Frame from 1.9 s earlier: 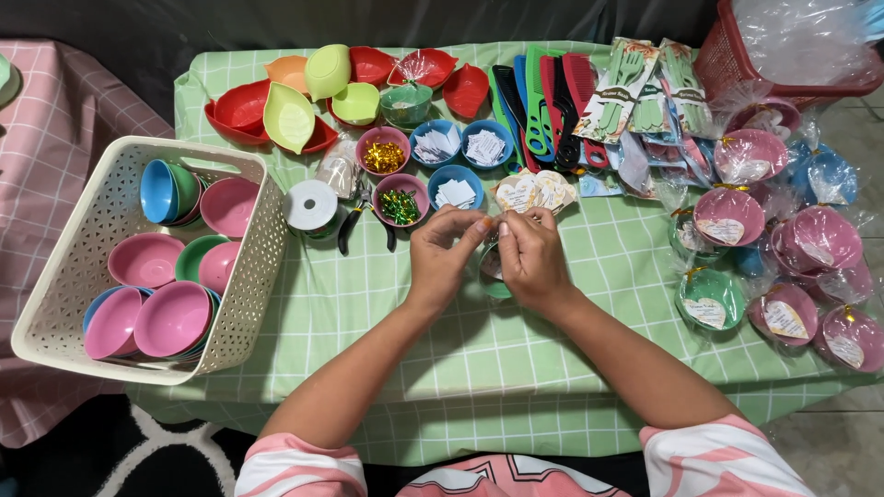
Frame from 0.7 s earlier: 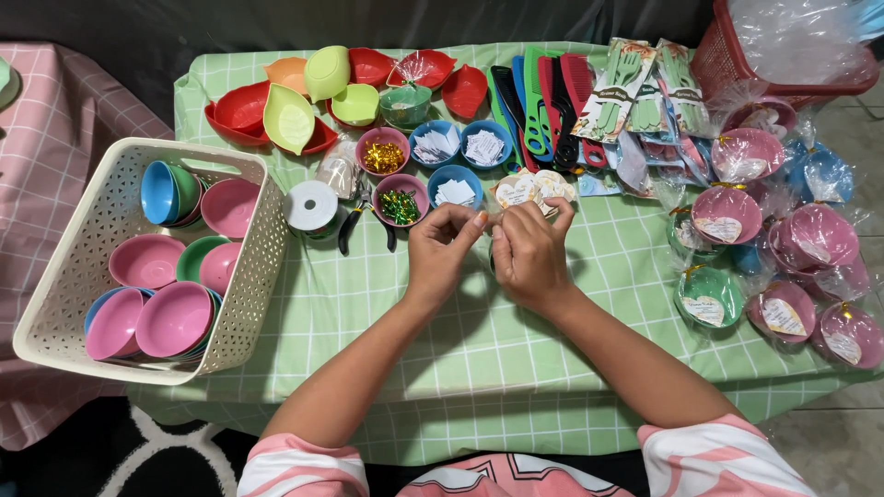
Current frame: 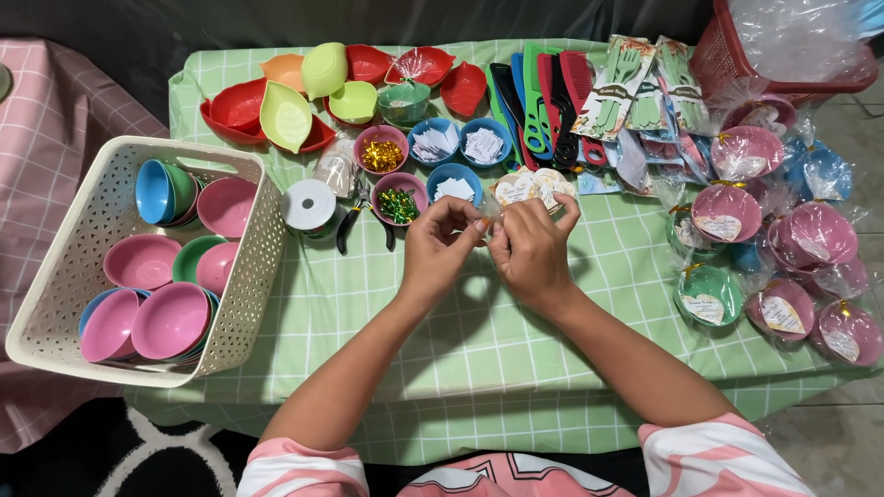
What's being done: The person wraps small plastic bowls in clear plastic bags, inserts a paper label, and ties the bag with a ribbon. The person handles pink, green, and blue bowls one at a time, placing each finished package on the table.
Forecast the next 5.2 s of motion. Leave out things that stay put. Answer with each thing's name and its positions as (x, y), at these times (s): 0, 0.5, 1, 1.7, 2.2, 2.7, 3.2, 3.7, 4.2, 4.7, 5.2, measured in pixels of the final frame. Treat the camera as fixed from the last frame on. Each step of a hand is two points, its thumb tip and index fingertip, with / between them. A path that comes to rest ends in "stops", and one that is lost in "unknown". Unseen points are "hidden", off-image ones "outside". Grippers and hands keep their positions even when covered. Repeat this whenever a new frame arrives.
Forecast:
green bowl in clear bag: (495, 257) (488, 254) (500, 250) (500, 244) (514, 227) (513, 234) (515, 235) (509, 241) stops
left hand: (484, 221)/(478, 215) (491, 226)/(485, 207) (498, 227)/(473, 183) (498, 229)/(508, 210) (396, 189)/(404, 188) (394, 203)/(395, 190) (398, 198)/(397, 179) (404, 205)/(410, 180) (398, 212)/(403, 205) (397, 211)/(409, 212) (408, 209)/(411, 196)
right hand: (499, 223)/(504, 236) (485, 242)/(491, 239) (502, 209)/(491, 222) (497, 216)/(480, 203) (524, 191)/(506, 189) (519, 195)/(501, 192) (521, 196)/(503, 195) (509, 206)/(493, 206) stops

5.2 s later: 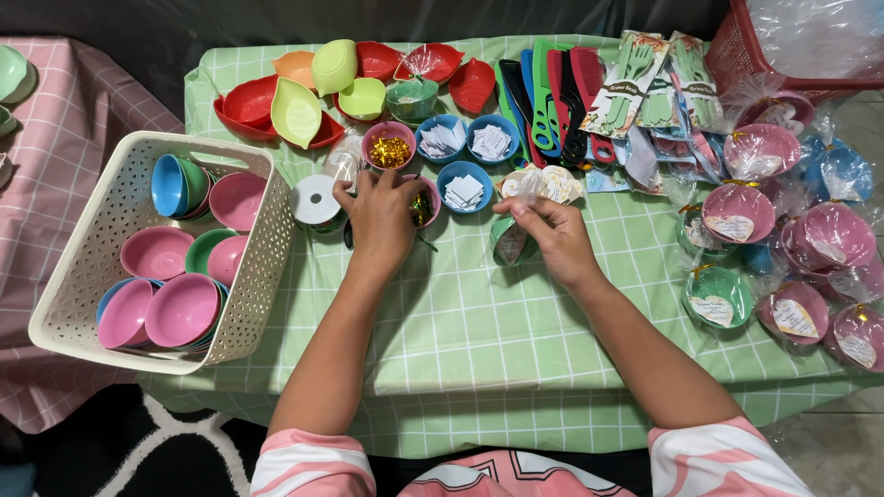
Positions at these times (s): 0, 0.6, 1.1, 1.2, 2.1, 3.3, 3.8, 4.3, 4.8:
green bowl in clear bag: (512, 239) (514, 238) (513, 235) (514, 236) (521, 230) (509, 221) (515, 212) (505, 242) (504, 248)
metallic twist tie: hidden hidden (437, 202) (479, 202) hidden hidden hidden (513, 217) (511, 207)
left hand: (415, 205)/(418, 192) (418, 197)/(421, 196) (432, 187)/(445, 178) (465, 203)/(490, 193) (526, 210)/(537, 225) (506, 195)/(508, 178) (520, 217)/(505, 178) (525, 222)/(490, 192) (516, 218)/(510, 196)
right hand: (512, 206)/(498, 207) (514, 205)/(498, 207) (522, 201)/(501, 199) (523, 200)/(503, 195) (522, 216)/(516, 165) (518, 209)/(521, 203) (514, 231)/(523, 180) (509, 225)/(517, 214) (507, 228)/(515, 215)

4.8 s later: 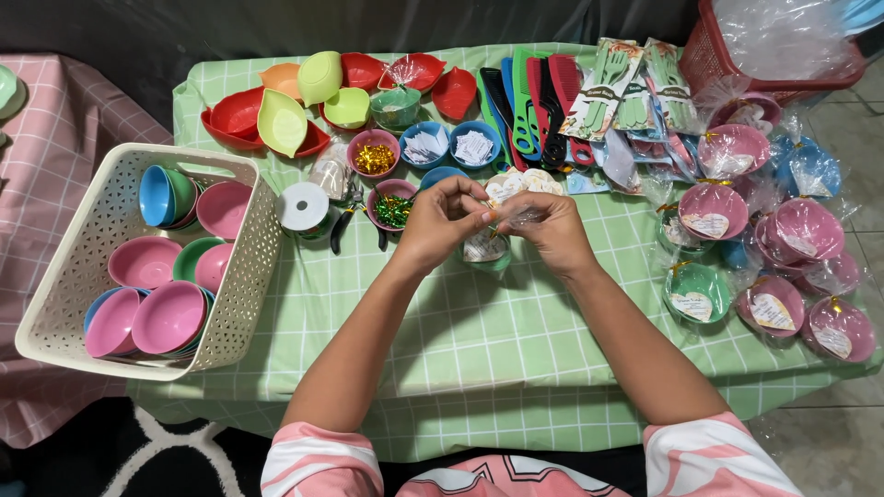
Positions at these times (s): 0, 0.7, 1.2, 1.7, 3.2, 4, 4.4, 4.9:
green bowl in clear bag: (486, 248) (484, 249) (496, 234) (506, 232) (506, 243) (504, 237) (506, 224) (506, 219)
metallic twist tie: (492, 208) (491, 213) (494, 209) hidden (509, 211) (509, 208) (512, 202) hidden
left hand: (496, 219)/(490, 197) (482, 210)/(487, 200) (486, 211)/(492, 210) (501, 216)/(505, 220) (509, 224)/(508, 215) (503, 218)/(505, 211) (502, 219)/(501, 215) (508, 220)/(503, 220)
right hand: (488, 228)/(495, 216) (494, 226)/(498, 216) (496, 211)/(500, 205) (503, 206)/(508, 195) (505, 213)/(513, 216) (504, 212)/(509, 195) (510, 206)/(513, 177) (525, 210)/(546, 191)

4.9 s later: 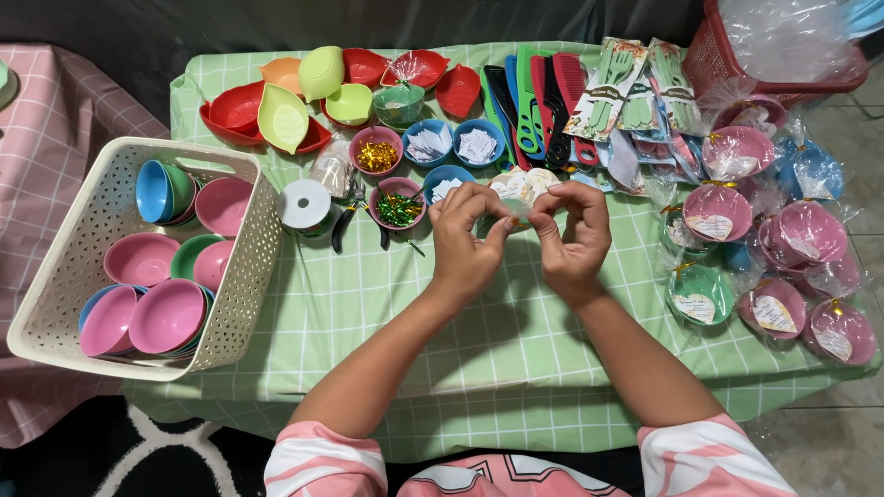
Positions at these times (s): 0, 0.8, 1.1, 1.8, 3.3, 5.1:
green bowl in clear bag: (512, 218) (507, 249) (503, 255) (504, 253) (584, 256) (736, 146)
left hand: (514, 220)/(509, 220) (497, 192)/(495, 191) (479, 185)/(485, 190) (500, 197)/(492, 201) (483, 187)/(482, 180) (456, 263)/(454, 256)
right hand: (532, 209)/(554, 190) (504, 220)/(506, 212) (502, 220)/(500, 221) (491, 229)/(498, 228) (574, 220)/(573, 219) unknown

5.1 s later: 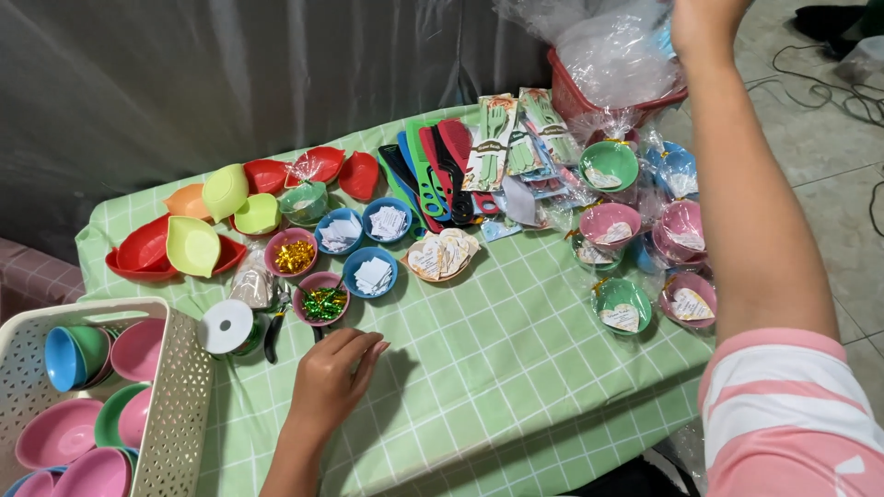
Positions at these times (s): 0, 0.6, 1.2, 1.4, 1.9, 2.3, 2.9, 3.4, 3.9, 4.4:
clear plastic bag: hidden (433, 290) (426, 346) (431, 361) (445, 373) (429, 367) (431, 358) stops
blue plastic bowl: (62, 359) (62, 359) (62, 359) (62, 359) (62, 359) (62, 359) (66, 353) (68, 350) (277, 320) (402, 275)
left hand: (382, 347)/(379, 341) (404, 283)/(385, 247) (397, 314)/(384, 289) (400, 322)/(391, 301) (419, 341)/(413, 334) (399, 320)/(400, 320) (109, 340)/(122, 328) (91, 375)/(55, 376) (318, 345)/(286, 316) (396, 293)/(390, 272)

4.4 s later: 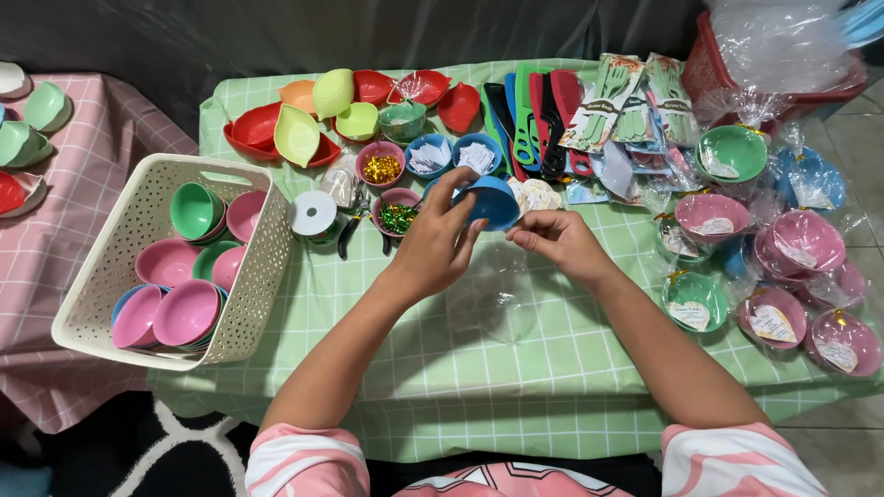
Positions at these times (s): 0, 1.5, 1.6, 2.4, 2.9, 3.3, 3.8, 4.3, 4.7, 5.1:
clear plastic bag: (493, 293) (506, 290) (508, 290) (490, 262) (487, 280) (485, 292) (489, 289) (499, 294) (502, 295) (497, 283)
blue plastic bowl: (488, 204) (496, 226) (495, 236) (458, 199) (464, 222) (470, 239) (472, 236) (491, 242) stops
heart-shaped paper label: hidden hidden hidden (513, 197) (519, 196) (526, 185) (542, 187) (490, 228) stops
left hand: (480, 217)/(479, 196) (482, 231)/(462, 190) (483, 232)/(464, 190) (441, 194)/(448, 180) (450, 205)/(460, 198) (462, 217)/(478, 204) (465, 222)/(477, 204) (490, 237)/(497, 206) (480, 222)/(496, 201) (471, 217)/(489, 206)
right hand: (510, 235)/(507, 235) (521, 221)/(513, 197) (520, 221)/(513, 207) (512, 208)/(524, 183) (509, 210)/(525, 186) (538, 185)/(550, 188) (556, 183)/(562, 182) (502, 218)/(505, 217) (516, 216)/(503, 196) (521, 235)/(511, 190)

